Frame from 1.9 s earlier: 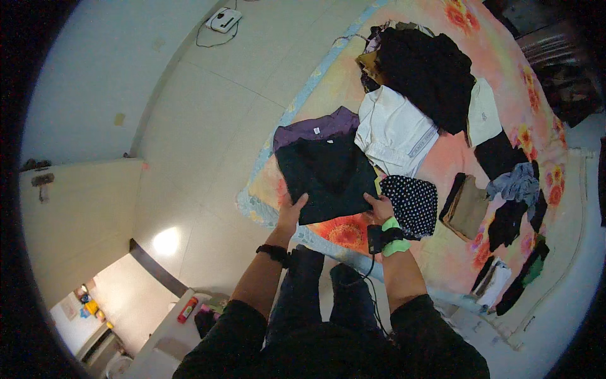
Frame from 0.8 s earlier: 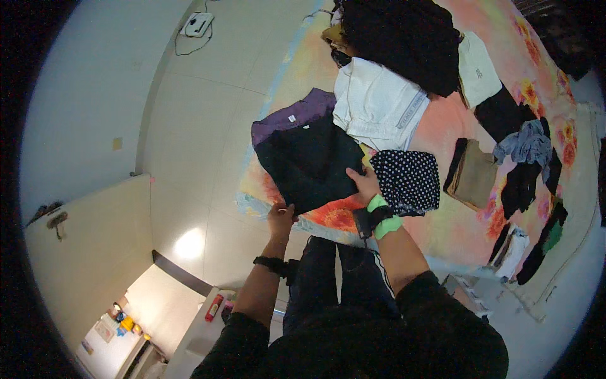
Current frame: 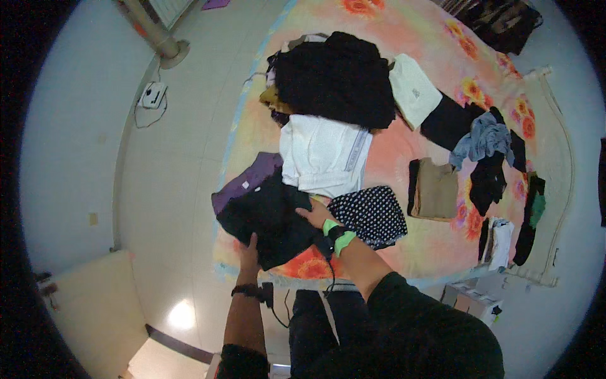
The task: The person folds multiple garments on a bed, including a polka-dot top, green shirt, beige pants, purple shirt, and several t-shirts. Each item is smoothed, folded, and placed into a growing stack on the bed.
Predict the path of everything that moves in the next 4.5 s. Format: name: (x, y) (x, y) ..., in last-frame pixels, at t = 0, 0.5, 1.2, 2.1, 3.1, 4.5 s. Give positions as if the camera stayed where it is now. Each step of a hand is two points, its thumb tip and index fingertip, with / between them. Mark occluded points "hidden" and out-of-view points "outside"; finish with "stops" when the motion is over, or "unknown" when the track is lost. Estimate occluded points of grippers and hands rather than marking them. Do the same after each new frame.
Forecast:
dark green V-neck shirt: (270, 220) (276, 236) (282, 237) (281, 240) stops
left hand: (257, 232)/(246, 225) (253, 253)/(239, 253) (261, 258)/(259, 252) (237, 231)/(230, 222) (258, 267)/(254, 249) (278, 300)/(289, 285)
right hand: (294, 209)/(304, 198) (319, 233)/(328, 222) (326, 251)/(330, 249) (301, 203)/(293, 193) (306, 229)/(304, 193) (323, 265)/(319, 268)

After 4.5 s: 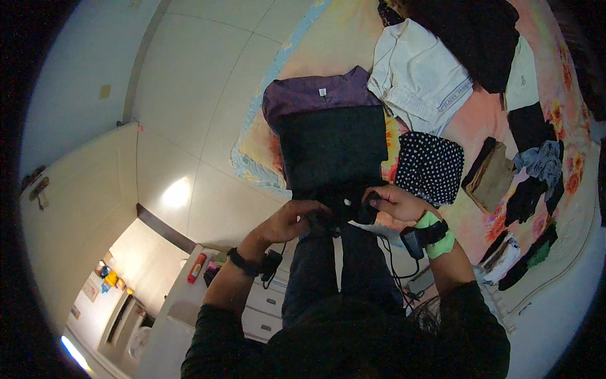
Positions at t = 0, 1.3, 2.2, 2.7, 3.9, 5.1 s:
dark green V-neck shirt: (334, 159) (333, 172) (336, 163) (337, 164) (457, 170) (476, 132)
purple button-up shirt: (320, 96) (320, 96) (320, 96) (320, 96) (320, 96) (328, 144)
left hand: (304, 226)/(326, 213) (295, 195)/(296, 188) (288, 165)/(281, 152) (291, 154)/(283, 137) (429, 144)/(420, 139) (280, 102)/(271, 91)
right hand: (370, 202)/(364, 204) (376, 184)/(377, 178) (383, 136)/(391, 123) (379, 146)/(375, 122) (472, 177)/(471, 170) (360, 104)/(379, 86)

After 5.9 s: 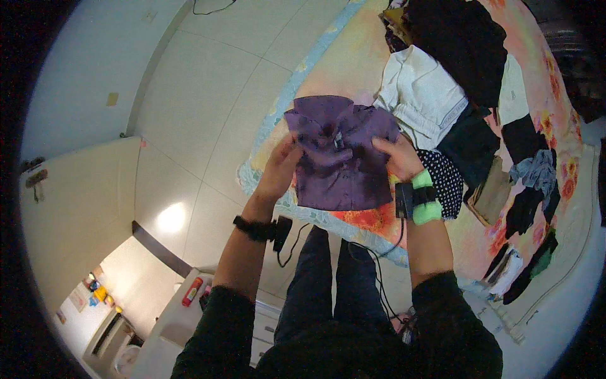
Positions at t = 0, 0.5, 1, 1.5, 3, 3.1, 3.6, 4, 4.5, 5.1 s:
purple button-up shirt: (341, 154) (342, 165) (333, 154) (339, 156) (408, 51) (375, 104) (352, 132) (358, 132) (351, 126) (349, 131)
left hand: (300, 147)/(310, 137) (307, 212)/(317, 206) (286, 137)/(292, 129) (312, 153)/(311, 139) (377, 78)/(366, 44) (366, 186)/(371, 156) (350, 242)/(363, 233) (331, 101)/(329, 93) (323, 83)/(310, 80) (326, 65)/(318, 60)
right hand: (373, 137)/(366, 127) (383, 217)/(376, 202) (359, 142)/(369, 120) (363, 156)/(359, 144) (464, 47)/(438, 12) (424, 141)/(410, 125) (401, 211)/(391, 206) (372, 118)/(374, 112) (356, 74)/(360, 71) (339, 93)/(339, 84)

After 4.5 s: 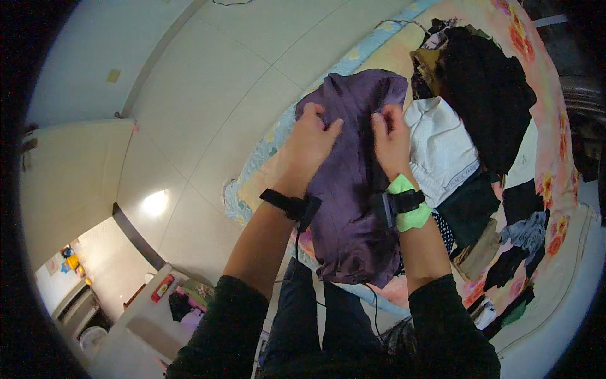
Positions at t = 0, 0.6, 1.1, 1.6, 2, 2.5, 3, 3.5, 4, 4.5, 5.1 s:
purple button-up shirt: (352, 175) (349, 179) (350, 173) (351, 174) (356, 204) (357, 219) (358, 242) (353, 254) (355, 241) (363, 239) (352, 207)
left hand: (332, 119)/(318, 112) (339, 98)/(332, 90) (302, 98)/(288, 93) (319, 110)/(318, 99) (304, 204)/(316, 195) (323, 176)/(322, 161) (330, 283)/(335, 278) (348, 284)/(347, 281) (342, 286)/(346, 273) (320, 221)/(317, 210) (315, 208)/(317, 183)
right hand: (371, 117)/(375, 115) (347, 135)/(350, 124) (390, 105)/(398, 97) (384, 103)/(384, 93) (411, 170)/(397, 156) (370, 165)/(355, 150) (372, 280)/(371, 270) (377, 234)/(380, 220) (375, 280)/(378, 269) (398, 204)/(397, 194) (401, 191)/(402, 173)

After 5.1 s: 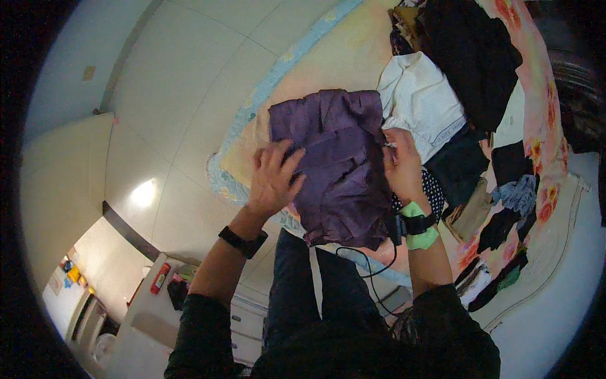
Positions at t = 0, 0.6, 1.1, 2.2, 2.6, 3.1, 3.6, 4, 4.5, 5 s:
purple button-up shirt: (337, 166) (337, 168) (336, 147) (327, 145) (330, 137) (329, 136) (336, 151) (336, 169) (335, 173) (339, 183)
left hand: (299, 170)/(299, 142) (304, 126)/(306, 109) (300, 49)/(307, 53) (319, 79)/(315, 65) (324, 79)/(330, 62) (289, 94)/(288, 82) (320, 108)/(341, 105) (300, 115)/(325, 112) (288, 132)/(313, 126) (324, 176)/(324, 159)
right hand: (386, 146)/(386, 128) (366, 114)/(361, 99) (350, 55)/(348, 45) (329, 87)/(341, 75) (369, 68)/(373, 69) (347, 58)/(352, 46) (318, 62)/(317, 51) (363, 175)/(358, 170) (340, 97)/(339, 86) (357, 141)/(354, 112)

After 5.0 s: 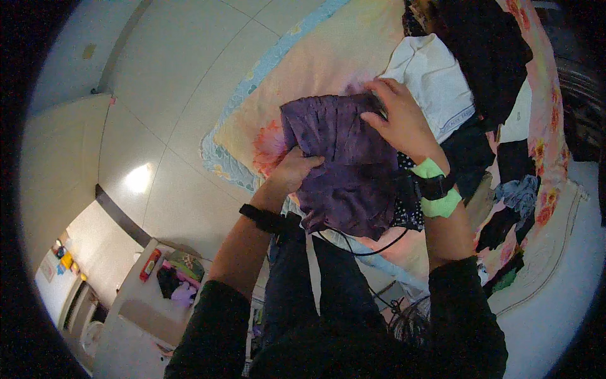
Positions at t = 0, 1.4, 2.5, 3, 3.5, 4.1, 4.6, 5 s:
purple button-up shirt: (343, 163) (340, 206) (404, 276) (388, 270) (458, 207) (469, 158) (456, 151) (455, 151)
folded khaki and black shirt stack: (476, 199) (476, 199) (476, 199) (476, 199) (476, 199) (476, 199) (453, 194) (463, 210)
left hand: (326, 156)/(327, 139) (316, 199)/(326, 193) (375, 244)/(414, 242) (373, 255)/(383, 229) (453, 192)/(448, 179) (439, 143)/(456, 117) (415, 139)/(439, 115) (415, 139)/(436, 114)
right hand: (365, 117)/(364, 87) (351, 196)/(351, 176) (419, 315)/(447, 280) (410, 281)/(402, 256) (471, 226)/(468, 213) (467, 200)/(480, 204) (462, 212)/(458, 206) (472, 231)/(471, 223)

